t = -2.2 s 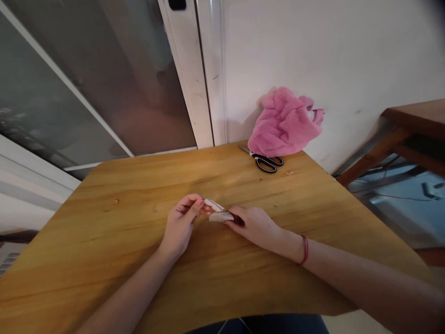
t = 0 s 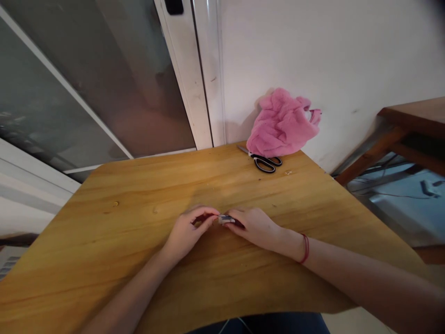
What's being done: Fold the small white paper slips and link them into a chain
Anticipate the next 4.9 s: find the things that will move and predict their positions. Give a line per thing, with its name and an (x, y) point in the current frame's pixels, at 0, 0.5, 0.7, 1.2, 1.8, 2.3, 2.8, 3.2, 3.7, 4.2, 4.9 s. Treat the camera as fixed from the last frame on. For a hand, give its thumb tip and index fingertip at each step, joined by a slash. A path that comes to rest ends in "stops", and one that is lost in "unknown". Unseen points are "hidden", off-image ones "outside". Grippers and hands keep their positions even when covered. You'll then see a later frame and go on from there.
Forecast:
left hand: (215, 217)/(219, 216) (218, 217)/(224, 212) (216, 214)/(220, 216) (220, 224)/(223, 214) (222, 224)/(223, 212) (224, 222)/(224, 212) (224, 222)/(224, 212) (223, 222)/(224, 213) (223, 221)/(224, 212) stops

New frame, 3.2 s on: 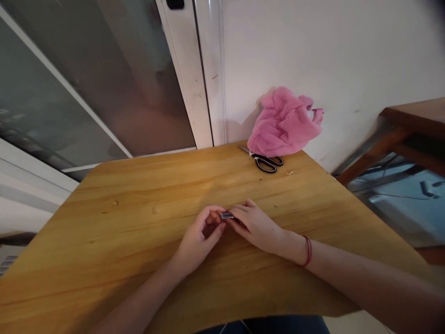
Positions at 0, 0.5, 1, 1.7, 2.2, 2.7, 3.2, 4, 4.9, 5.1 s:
left hand: (224, 223)/(225, 213) (224, 222)/(225, 213) (224, 220)/(223, 208) (225, 223)/(225, 209) (226, 230)/(228, 210) (221, 220)/(225, 220) (220, 219)/(223, 221) (214, 223)/(218, 227) (220, 219)/(221, 218) (220, 219)/(222, 218)

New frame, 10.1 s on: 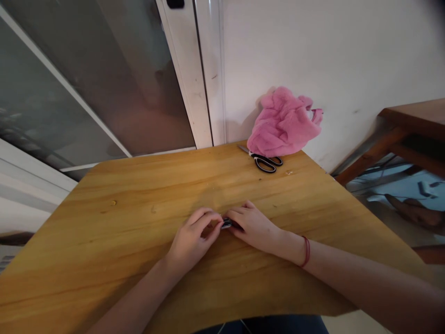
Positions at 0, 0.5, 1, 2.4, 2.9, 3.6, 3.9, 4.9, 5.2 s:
left hand: (218, 224)/(222, 222) (220, 223)/(222, 222) (218, 221)/(220, 222) (213, 230)/(220, 229) (216, 233)/(224, 233) (224, 245)/(234, 246) (217, 228)/(223, 230) (216, 222)/(225, 217) (215, 222)/(220, 221)

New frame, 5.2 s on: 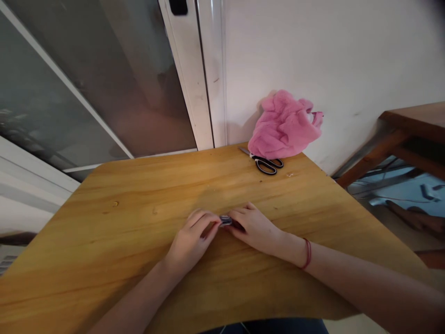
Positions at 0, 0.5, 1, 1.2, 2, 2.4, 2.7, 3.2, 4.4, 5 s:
folded printed paper chain: (226, 221) (227, 223) (228, 223) (227, 224) (225, 221) (226, 221) (226, 222) (227, 222) (225, 224) (227, 230)
left hand: (215, 224)/(220, 223) (218, 224)/(221, 226) (219, 225)/(221, 227) (219, 224)/(220, 223) (216, 223)/(217, 225) (217, 222)/(217, 224) (217, 224)/(219, 225) (216, 221)/(216, 224) (212, 231)/(217, 232) (218, 241)/(228, 242)

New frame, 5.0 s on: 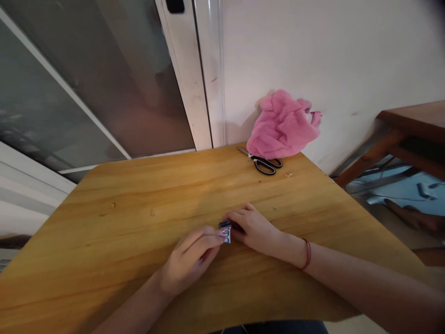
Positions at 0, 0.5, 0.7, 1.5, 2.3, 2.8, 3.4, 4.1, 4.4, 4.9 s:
folded printed paper chain: (225, 231) (227, 232) (227, 233) (229, 227) (227, 225) (226, 225) (226, 225) stops
left hand: (216, 243)/(227, 244) (218, 247)/(230, 247) (219, 248)/(229, 248) (219, 237)/(230, 232) (214, 232)/(224, 227) (214, 228)/(217, 228) (215, 228)/(218, 227) (214, 227)/(218, 225) (214, 226)/(216, 226) (213, 223)/(215, 224)

